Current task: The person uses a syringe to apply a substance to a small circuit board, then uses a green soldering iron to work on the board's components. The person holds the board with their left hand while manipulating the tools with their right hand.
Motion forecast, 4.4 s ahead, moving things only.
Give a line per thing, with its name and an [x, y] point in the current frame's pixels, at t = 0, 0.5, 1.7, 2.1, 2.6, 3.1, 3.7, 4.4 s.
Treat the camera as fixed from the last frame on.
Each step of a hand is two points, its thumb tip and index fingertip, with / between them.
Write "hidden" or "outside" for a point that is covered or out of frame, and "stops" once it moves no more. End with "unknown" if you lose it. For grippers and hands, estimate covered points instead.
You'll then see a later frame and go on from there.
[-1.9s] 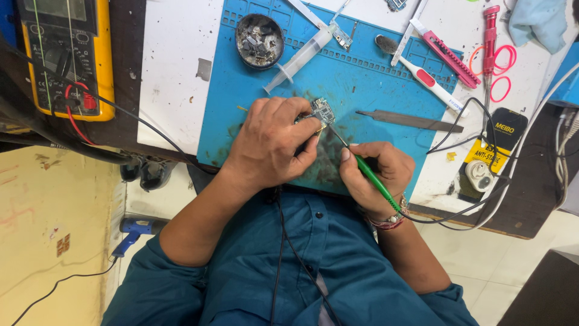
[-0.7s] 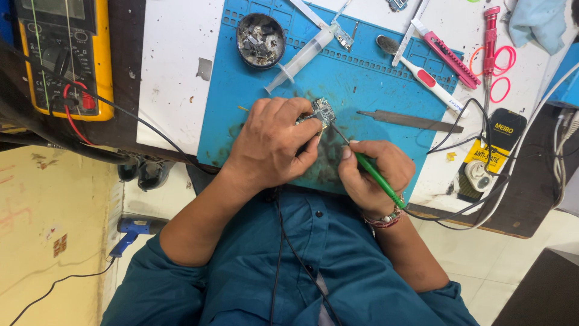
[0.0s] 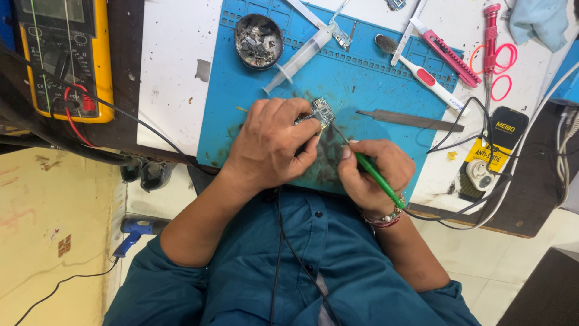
green soldering iron: [368, 168] [378, 157] [364, 149] [360, 152] stops
right hand: [348, 149]/[355, 146] [357, 139]/[367, 135] [342, 132]/[349, 129] [340, 133]/[347, 130] stops

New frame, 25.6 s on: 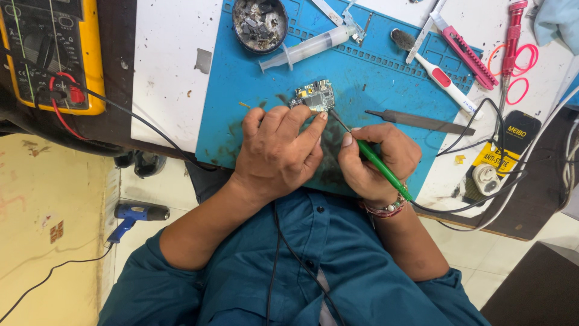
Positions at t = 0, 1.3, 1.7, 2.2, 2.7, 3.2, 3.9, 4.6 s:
small circuit board: [313, 97] [313, 97] [313, 97] [313, 97] [312, 98] [312, 98] [312, 98] [321, 110]
green soldering iron: [372, 157] [371, 156] [371, 156] [372, 157] [373, 156] [373, 156] [375, 157] [428, 160]
left hand: [317, 137]/[321, 114] [317, 137]/[321, 114] [318, 137]/[321, 116] [317, 136]/[321, 113] [316, 136]/[320, 113] [315, 136]/[319, 113] [315, 137]/[320, 112] [308, 147]/[328, 101]
right hand: [349, 133]/[358, 134] [348, 134]/[357, 134] [348, 134]/[357, 134] [350, 134]/[358, 135] [351, 134]/[359, 136] [351, 133]/[360, 136] [353, 132]/[362, 135] [415, 138]/[425, 133]

